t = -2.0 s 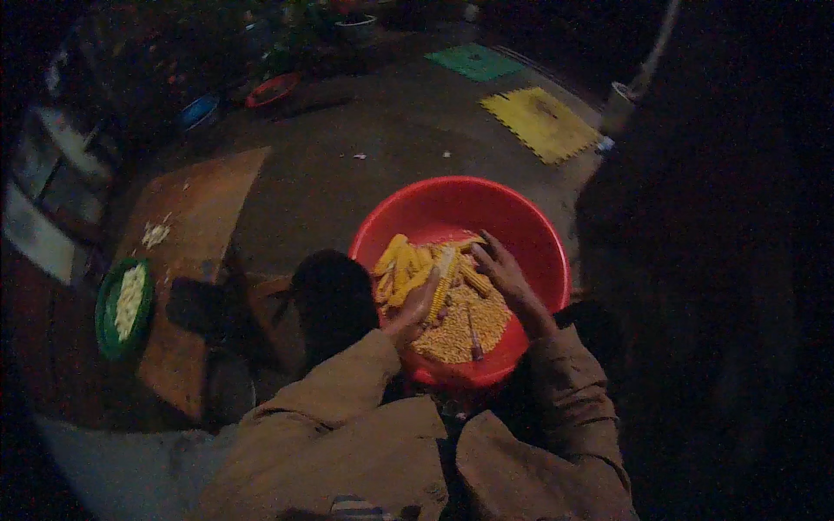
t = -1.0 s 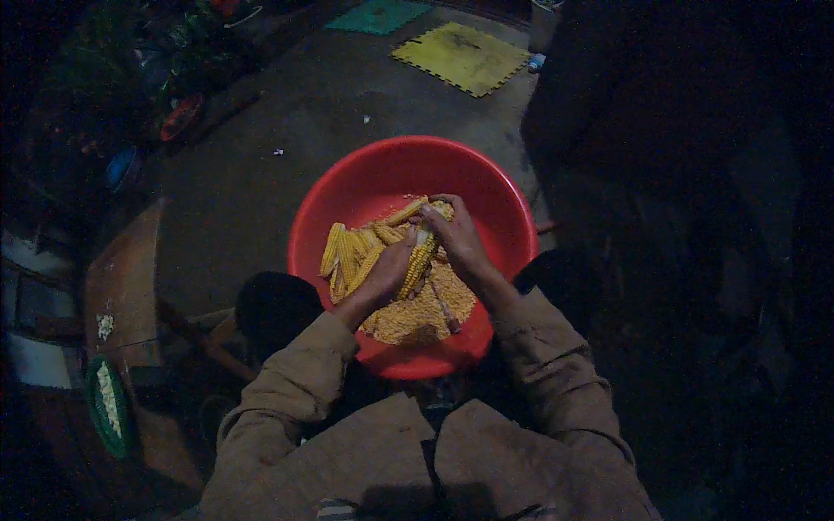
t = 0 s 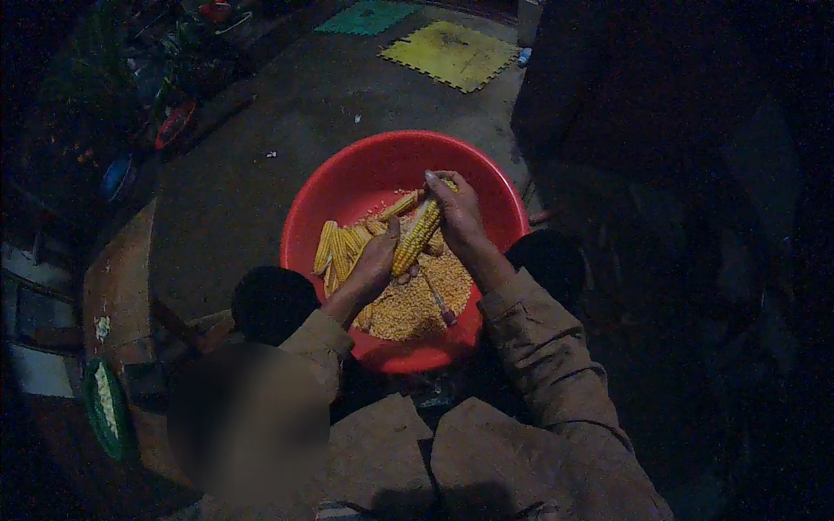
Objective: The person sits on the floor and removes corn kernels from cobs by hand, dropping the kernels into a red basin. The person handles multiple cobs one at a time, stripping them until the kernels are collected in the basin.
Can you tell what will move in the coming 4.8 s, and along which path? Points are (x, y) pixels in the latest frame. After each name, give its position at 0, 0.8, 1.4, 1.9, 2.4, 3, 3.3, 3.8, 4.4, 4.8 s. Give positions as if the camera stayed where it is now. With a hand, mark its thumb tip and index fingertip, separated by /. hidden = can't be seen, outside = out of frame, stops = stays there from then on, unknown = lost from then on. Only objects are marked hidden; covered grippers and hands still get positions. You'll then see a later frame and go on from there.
yellow corn cob: (421, 232) (420, 231) (420, 229) (420, 229) (418, 230) (412, 245) (405, 248) (398, 249) (390, 260) (386, 261)
left hand: (399, 219)/(420, 247) (396, 227)/(411, 251) (393, 229)/(408, 253) (388, 226)/(401, 253) (397, 228)/(409, 242) (397, 227)/(407, 236) (396, 226)/(401, 218) (386, 220)/(395, 218) (383, 221)/(395, 224) (375, 218)/(389, 225)
right hand: (432, 175)/(432, 176) (435, 172)/(435, 173) (441, 170)/(441, 172) (442, 173)/(441, 177) (427, 178)/(430, 180) (415, 188)/(415, 191) (412, 191)/(405, 204) (417, 194)/(394, 209) (409, 203)/(385, 209) (402, 206)/(374, 208)

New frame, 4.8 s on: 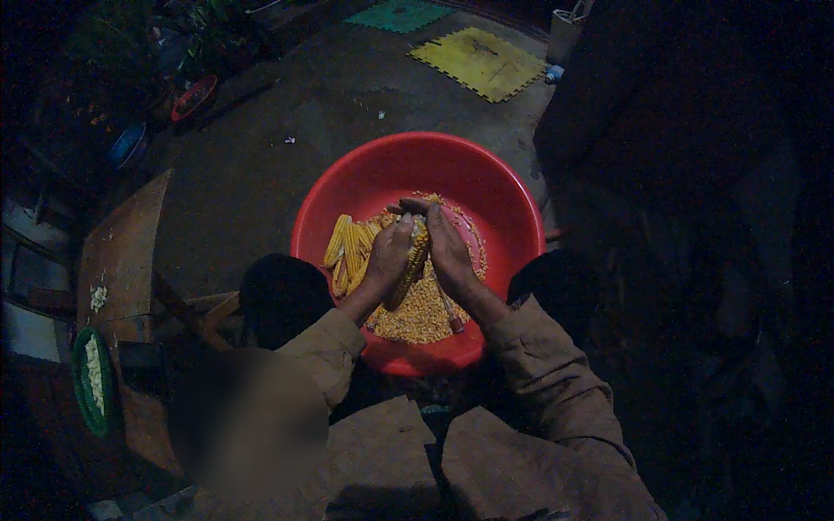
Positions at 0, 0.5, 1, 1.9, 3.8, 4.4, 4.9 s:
yellow corn cob: (412, 259) (412, 260) (414, 263) (422, 265) (451, 238) stops
left hand: (406, 214)/(417, 223) (407, 212)/(424, 239) (408, 206)/(430, 235) (419, 212)/(439, 243) (425, 227)/(443, 264) (424, 231)/(436, 262) (420, 228)/(431, 257)
right hand: (436, 206)/(406, 204) (439, 202)/(406, 202) (440, 203)/(412, 207) (455, 192)/(430, 214) (499, 176)/(478, 187) (509, 177)/(488, 185) (497, 176)/(480, 187)

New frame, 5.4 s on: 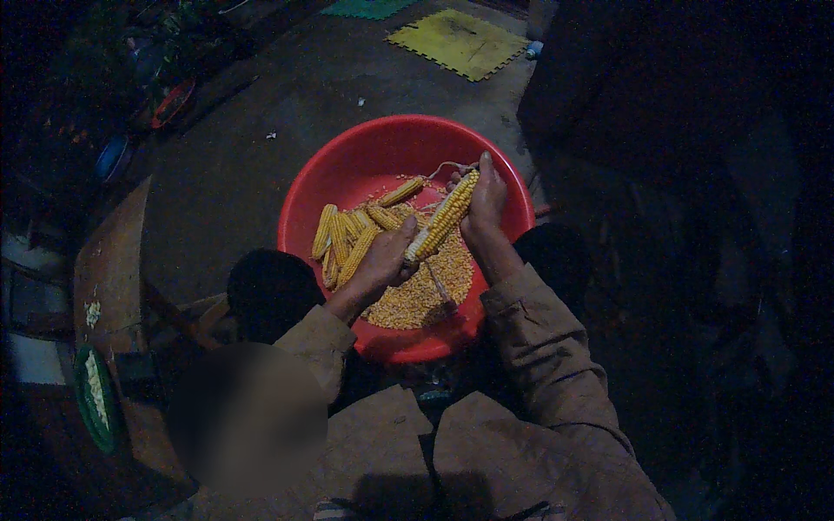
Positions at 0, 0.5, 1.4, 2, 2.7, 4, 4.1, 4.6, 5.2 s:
yellow corn cob: (443, 218) (442, 213) (426, 233) (412, 243) (413, 240) (423, 230) (419, 232) (433, 223) (435, 217)
left hand: (409, 216)/(421, 257) (433, 213)/(442, 215) (415, 196)/(426, 210) (410, 191)/(424, 206) (405, 193)/(415, 204) (419, 192)/(433, 215) (415, 190)/(428, 214) (422, 196)/(436, 221) (426, 203)/(429, 212)
right hand: (488, 155)/(472, 167) (463, 154)/(451, 170) (451, 162)/(432, 179) (428, 177)/(399, 188) (442, 171)/(404, 181) (438, 167)/(427, 181) (436, 168)/(426, 183) (454, 162)/(438, 182) (435, 166)/(438, 168)

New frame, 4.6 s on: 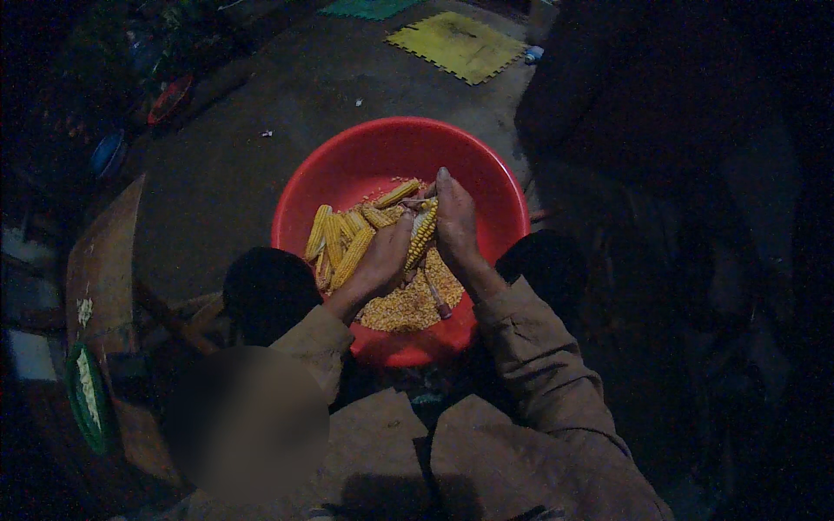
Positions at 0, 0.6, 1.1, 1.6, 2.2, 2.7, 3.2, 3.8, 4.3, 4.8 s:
yellow corn cob: (421, 237) (423, 230) (421, 230) (432, 225) (434, 223) (433, 230) (428, 238) (413, 251) (405, 257) (402, 257)
left hand: (409, 211)/(425, 234) (413, 218)/(418, 225) (409, 212)/(424, 238) (411, 220)/(424, 244) (408, 219)/(426, 252) (411, 215)/(426, 252) (415, 212)/(432, 245) (408, 203)/(430, 225) (405, 202)/(421, 222) (402, 202)/(417, 228)
right hand: (443, 175)/(427, 195) (424, 180)/(428, 181) (430, 174)/(427, 178) (446, 163)/(444, 169) (463, 155)/(457, 162) (456, 162)/(453, 169) (450, 161)/(437, 172) (438, 174)/(410, 180) (426, 181)/(397, 181) (423, 182)/(393, 178)

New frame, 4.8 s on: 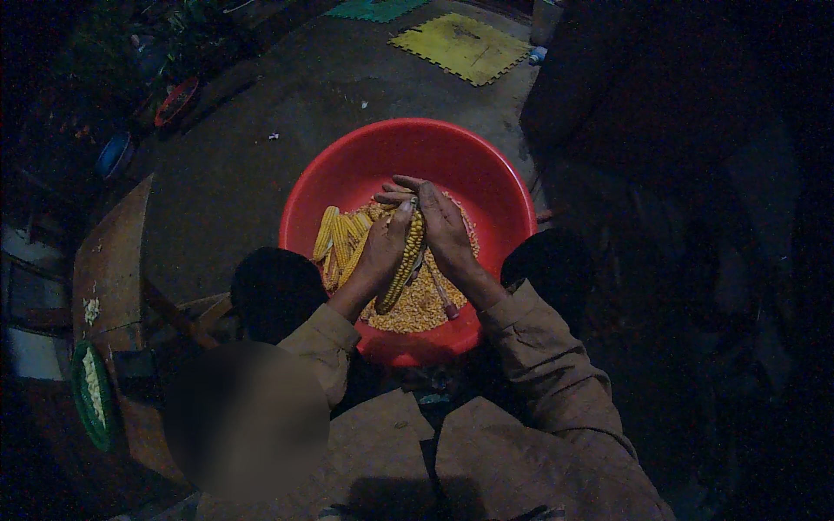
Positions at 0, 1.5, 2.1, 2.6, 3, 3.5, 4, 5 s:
yellow corn cob: (405, 258) (398, 269) (407, 264) (415, 252) (424, 242) (437, 234) (427, 239) (437, 234)
left hand: (406, 204)/(421, 229) (407, 208)/(424, 238) (409, 213)/(430, 231) (410, 213)/(435, 245) (409, 218)/(430, 242) (421, 223)/(435, 252) (414, 209)/(434, 228) (409, 231)/(435, 267)
right hand: (426, 185)/(397, 180) (417, 192)/(394, 191) (426, 185)/(405, 193) (436, 179)/(418, 187) (451, 172)/(426, 184) (471, 166)/(445, 174) (459, 168)/(435, 179) (488, 162)/(463, 166)

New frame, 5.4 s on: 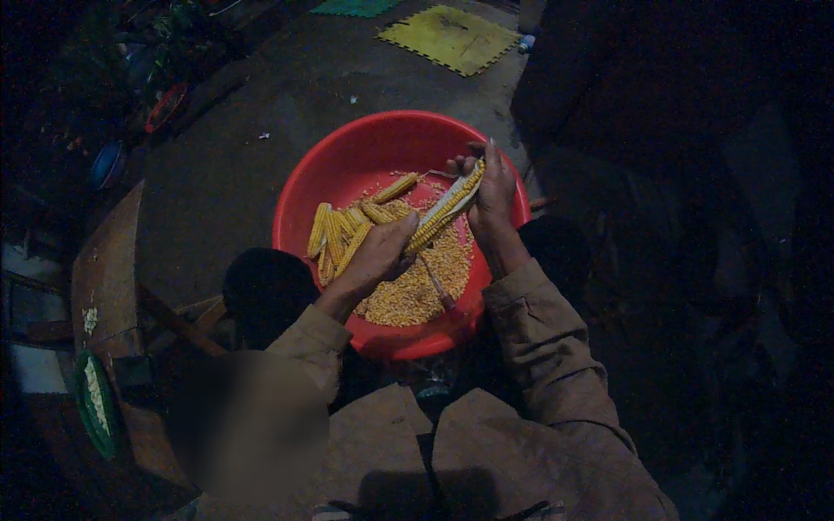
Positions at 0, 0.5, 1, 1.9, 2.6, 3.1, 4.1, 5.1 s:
yellow corn cob: (447, 207) (452, 203) (446, 203) (434, 198) (414, 198) (409, 198) (410, 206) (404, 196)
left hand: (412, 215)/(419, 244) (418, 218)/(426, 244) (404, 204)/(416, 234) (427, 211)/(429, 213) (398, 204)/(416, 218) (394, 206)/(412, 234) (389, 198)/(415, 236) (397, 213)/(390, 224)
right hand: (493, 141)/(471, 146) (497, 139)/(478, 144) (498, 141)/(476, 143) (475, 140)/(445, 147) (416, 159)/(413, 153) (429, 161)/(418, 156) (426, 162)/(420, 163) (420, 168)/(420, 171)

